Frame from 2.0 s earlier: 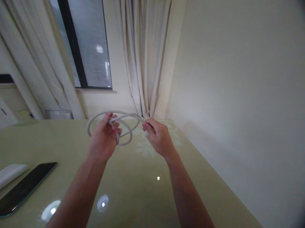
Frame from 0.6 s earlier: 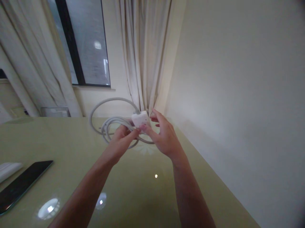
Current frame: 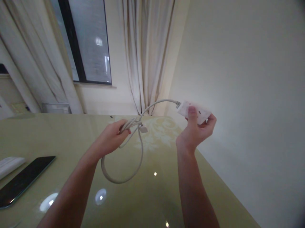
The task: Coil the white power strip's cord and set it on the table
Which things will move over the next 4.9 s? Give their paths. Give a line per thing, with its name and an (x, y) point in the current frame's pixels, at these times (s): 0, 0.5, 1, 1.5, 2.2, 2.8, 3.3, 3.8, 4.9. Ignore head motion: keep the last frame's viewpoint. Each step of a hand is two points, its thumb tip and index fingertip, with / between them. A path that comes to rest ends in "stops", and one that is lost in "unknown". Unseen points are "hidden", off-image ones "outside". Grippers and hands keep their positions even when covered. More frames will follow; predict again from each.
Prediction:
white power strip with cord: (193, 112) (206, 115) (185, 111) (158, 120) (136, 124) (132, 125) (149, 127) (139, 146) (139, 146)
left hand: (130, 130)/(131, 133) (132, 125)/(132, 123) (128, 118)/(128, 116) (124, 112)/(122, 117) (104, 116)/(107, 119) (109, 119)/(109, 115) (98, 111)/(101, 114) (105, 106)/(109, 115) (136, 122)/(134, 127)
right hand: (194, 107)/(202, 111) (214, 111)/(212, 108) (189, 106)/(188, 108) (155, 116)/(154, 118) (131, 136)/(137, 118) (136, 140)/(142, 125) (154, 131)/(150, 129) (150, 143)/(146, 139) (134, 127)/(142, 130)

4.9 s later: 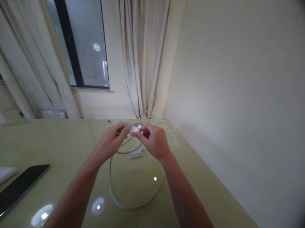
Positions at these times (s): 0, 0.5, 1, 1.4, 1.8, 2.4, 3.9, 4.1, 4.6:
left hand: (133, 126)/(132, 132) (133, 126)/(134, 125) (132, 129)/(131, 119) (102, 121)/(102, 123) (142, 141)/(143, 127) (141, 143)/(145, 129) (136, 129)/(135, 129) (136, 129)/(135, 127) (115, 112)/(118, 122)
right hand: (132, 132)/(140, 134) (134, 129)/(136, 129) (146, 123)/(145, 123) (159, 115)/(156, 117) (170, 114)/(166, 124) (175, 112)/(170, 124) (175, 108)/(157, 118) (163, 112)/(152, 124) (141, 121)/(138, 133)

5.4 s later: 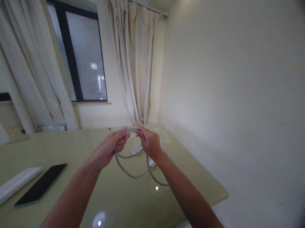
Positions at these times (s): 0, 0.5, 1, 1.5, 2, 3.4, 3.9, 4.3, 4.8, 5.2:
white power strip with cord: (137, 149) (138, 153) (141, 153) (141, 152) (139, 144) (142, 133) (140, 132) (139, 133) (137, 133) (142, 136)
left hand: (130, 128)/(127, 140) (130, 134)/(126, 145) (128, 148)/(127, 151) (108, 149)/(107, 153) (110, 120)/(111, 129) (132, 125)/(134, 133) (136, 130)/(136, 138) (137, 132)/(142, 144) (132, 135)/(135, 135) (129, 126)/(124, 131)
right hand: (135, 131)/(134, 123) (134, 141)/(130, 139) (144, 151)/(143, 149) (147, 152)/(148, 153) (139, 129)/(136, 129) (168, 117)/(161, 126) (156, 118)/(156, 132) (154, 120)/(152, 134) (147, 124)/(145, 136) (141, 125)/(143, 127)

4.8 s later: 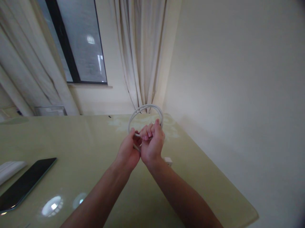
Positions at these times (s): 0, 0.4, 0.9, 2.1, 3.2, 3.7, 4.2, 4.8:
white power strip with cord: (142, 130) (149, 133) (151, 146) (140, 154) (116, 141) (76, 113) (99, 111) (123, 104)
left hand: (136, 129)/(139, 132) (131, 119)/(125, 126) (120, 125)/(114, 135) (105, 116)/(101, 135) (139, 129)/(138, 123) (108, 111)/(108, 119) (119, 115)/(117, 122) (129, 119)/(128, 129)
right hand: (158, 118)/(154, 135) (148, 118)/(150, 121) (145, 120)/(149, 110) (152, 114)/(150, 118) (159, 112)/(162, 113) (140, 120)/(141, 127) (149, 115)/(146, 125) (143, 120)/(147, 116)

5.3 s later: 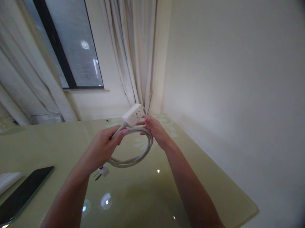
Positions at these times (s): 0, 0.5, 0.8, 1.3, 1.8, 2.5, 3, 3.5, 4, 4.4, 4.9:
white power strip with cord: (134, 115) (150, 116) (135, 106) (138, 110) (135, 118) (147, 127) (152, 130) stops
left hand: (128, 131)/(120, 143) (136, 133)/(129, 144) (125, 123)/(125, 129) (127, 123)/(128, 130) (129, 127)/(132, 129) unknown
right hand: (144, 118)/(139, 120) (150, 111)/(150, 115) (146, 116)/(140, 124) (148, 113)/(149, 129) (172, 132)/(165, 138) (185, 137)/(182, 139) (142, 166)/(144, 162) (139, 164)/(143, 168) (138, 162)/(142, 168) (135, 165)/(140, 168) (134, 167)/(140, 172)

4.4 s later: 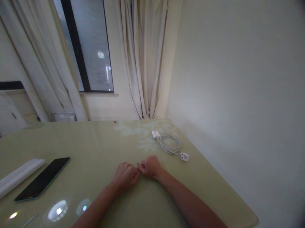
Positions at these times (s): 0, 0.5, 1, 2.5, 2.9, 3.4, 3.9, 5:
white power strip with cord: (155, 134) (155, 134) (155, 134) (122, 118) (109, 129) (125, 119) (173, 97) (249, 97)
left hand: (138, 174)/(131, 179) (138, 174)/(132, 181) (149, 185)/(141, 176) (138, 134)/(143, 132) (137, 126)/(137, 129) (149, 132)/(147, 135) (116, 119)/(120, 124) (113, 130)/(116, 126)
right hand: (138, 164)/(142, 169) (136, 166)/(141, 172) (136, 174)/(139, 175) (146, 124)/(145, 130) (140, 130)/(141, 138) (147, 124)/(147, 132) (179, 112)/(175, 115) (224, 116)/(215, 118)

